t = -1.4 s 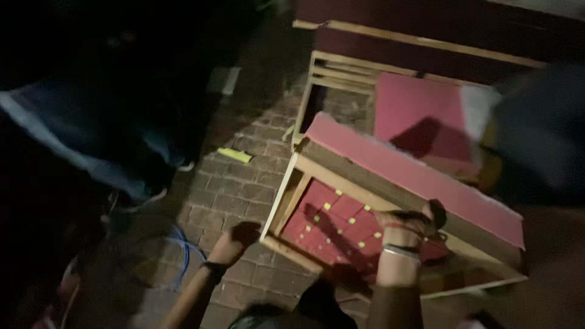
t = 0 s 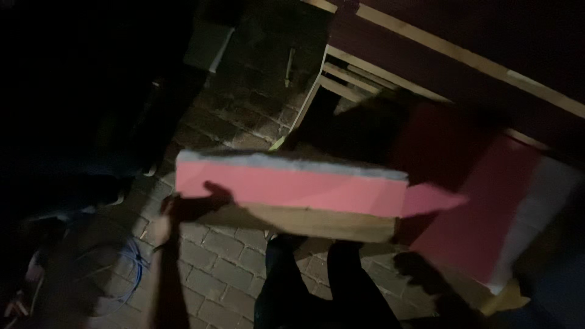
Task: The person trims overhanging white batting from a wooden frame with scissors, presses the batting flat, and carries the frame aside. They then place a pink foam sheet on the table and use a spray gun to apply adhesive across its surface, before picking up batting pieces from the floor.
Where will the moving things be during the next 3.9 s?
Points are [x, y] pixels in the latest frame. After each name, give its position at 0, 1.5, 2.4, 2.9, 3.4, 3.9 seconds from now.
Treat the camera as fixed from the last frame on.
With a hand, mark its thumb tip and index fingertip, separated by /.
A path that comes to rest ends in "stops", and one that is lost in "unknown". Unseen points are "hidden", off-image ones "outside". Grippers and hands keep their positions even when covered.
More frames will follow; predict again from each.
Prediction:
wooden seat frame topped with white batting: [291, 196] [327, 142] stops
wooden seat frame topped with pink foam: [462, 196] [462, 196] [460, 212] [462, 215] [487, 257] outside
left hand: [177, 195]/[177, 192] [314, 208]/[314, 209] [372, 233]/[370, 219] [367, 221]/[362, 210] [332, 242]/[329, 233] outside
right hand: [373, 262]/[364, 262] [396, 239]/[390, 236] [492, 266]/[494, 261] [481, 280]/[485, 263] [582, 298]/[568, 277] outside/[582, 226]

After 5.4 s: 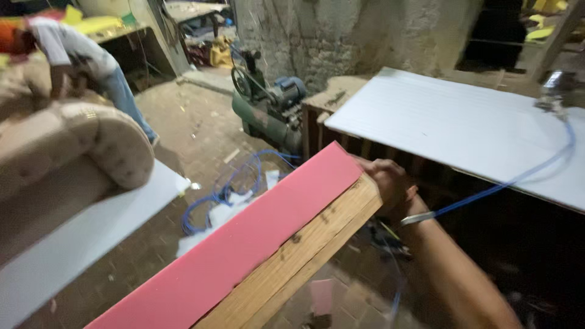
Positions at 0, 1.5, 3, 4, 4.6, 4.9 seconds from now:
wooden seat frame topped with pink foam: [256, 251] [423, 122] [424, 113] [423, 123] [423, 127] [424, 119]
left hand: [126, 266]/[147, 231] [354, 122]/[349, 128] [412, 124]/[411, 116] [436, 90]/[424, 104] [437, 91]/[426, 102] [437, 94]/[431, 87]
right hand: [372, 161]/[352, 152] [488, 158]/[480, 164] [415, 126]/[430, 118] [436, 85]/[441, 99] stops

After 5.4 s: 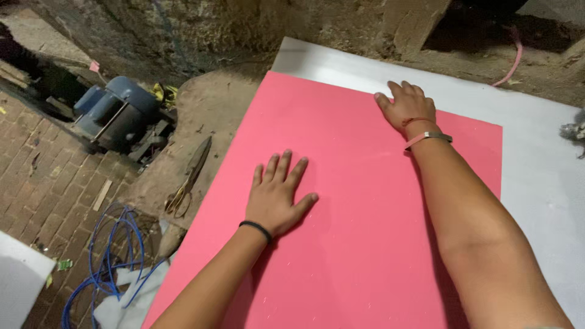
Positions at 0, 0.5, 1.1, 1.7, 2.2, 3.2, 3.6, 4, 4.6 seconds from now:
wooden seat frame topped with pink foam: [347, 201] [340, 212] stops
metal spray gun with cup: [576, 131] [576, 131] [576, 131] [576, 131] [576, 131] [576, 131] outside [575, 123] outside
blue air hose: [110, 260] [110, 260] [110, 260] [110, 260] [110, 260] [110, 260] [110, 260] [574, 224] outside
left hand: [316, 196]/[302, 158] [318, 193]/[308, 152] [294, 306]/[285, 254] [284, 301]/[277, 254] [348, 310]/[311, 263] [471, 194]/[456, 152] [468, 174]/[452, 129] [464, 172]/[451, 130] [477, 209]/[459, 166]
right hand: [378, 97]/[390, 87] [363, 195]/[381, 164] outside/[384, 304] outside [405, 311]/[436, 266] [488, 192]/[488, 176] [561, 149]/outside [544, 143]/[546, 144] outside

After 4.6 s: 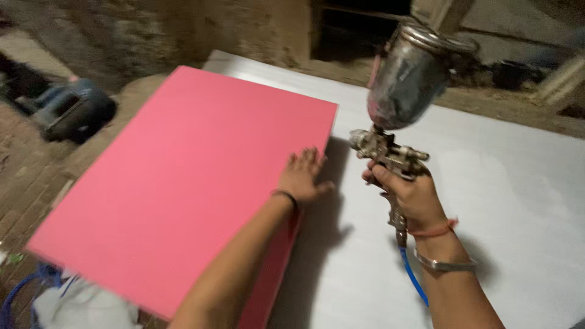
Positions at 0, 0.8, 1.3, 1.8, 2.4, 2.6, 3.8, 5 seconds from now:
metal spray gun with cup: [395, 133] [93, 149] [89, 183] [90, 160] [50, 163] [47, 171] [104, 116] [111, 101]
blue air hose: [413, 279] outside outside [138, 316] [92, 316] [90, 317] [144, 261] [149, 263]
large brass-handled scissors: [95, 159] [95, 159] [95, 159] [95, 159] [124, 154] stops
left hand: [333, 184]/[323, 151] outside outside [32, 261]/[37, 273] [141, 175]/[138, 159] [135, 176]/[132, 156] [48, 213]/[52, 208] [57, 211]/[63, 202]
right hand: [378, 166]/[372, 159] [123, 154]/[125, 153] [135, 204]/[139, 195] [135, 180]/[141, 174] [105, 196]/[119, 189] [103, 205]/[117, 199] [146, 141]/[153, 147] [153, 129]/[158, 131]

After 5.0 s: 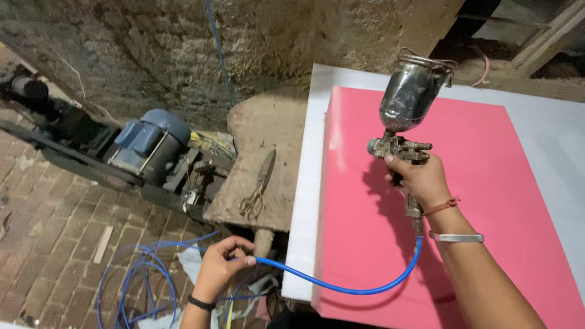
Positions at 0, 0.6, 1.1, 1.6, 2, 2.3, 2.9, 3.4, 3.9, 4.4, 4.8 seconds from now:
metal spray gun with cup: [399, 133] [415, 169] [428, 235] [449, 314] outside outside outside outside outside outside outside
blue air hose: [352, 292] outside outside outside outside outside outside outside outside outside outside
left hand: [252, 260]/[250, 250] [271, 315]/[266, 300] outside/[255, 321] outside outside outside outside outside outside outside outside
right hand: [389, 154]/[390, 154] [405, 196]/[405, 198] [413, 266]/[413, 267] outside outside outside outside outside outside outside outside

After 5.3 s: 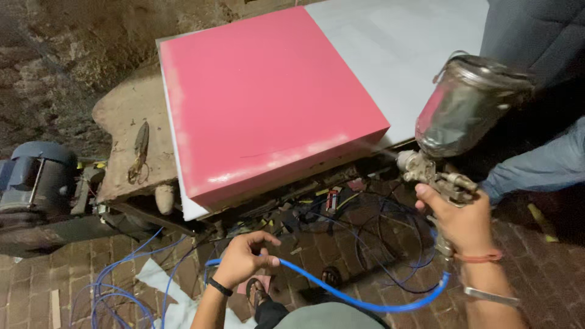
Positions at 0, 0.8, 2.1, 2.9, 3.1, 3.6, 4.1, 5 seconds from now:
metal spray gun with cup: [441, 155] [471, 108] [385, 7] outside outside outside outside outside
blue air hose: [370, 307] [385, 256] [391, 134] [359, 110] [379, 119] [336, 96] [294, 97] [266, 117]
left hand: [275, 262]/[274, 246] [295, 236]/[293, 224] [320, 169]/[310, 160] [298, 184]/[299, 193] [301, 190]/[300, 194] [286, 185]/[288, 194] [249, 191]/[253, 197] [232, 210]/[237, 215]
right hand: [422, 187]/[426, 181] [446, 140]/[449, 135] [382, 37]/[381, 35] outside [347, 12]/[348, 13] outside outside outside

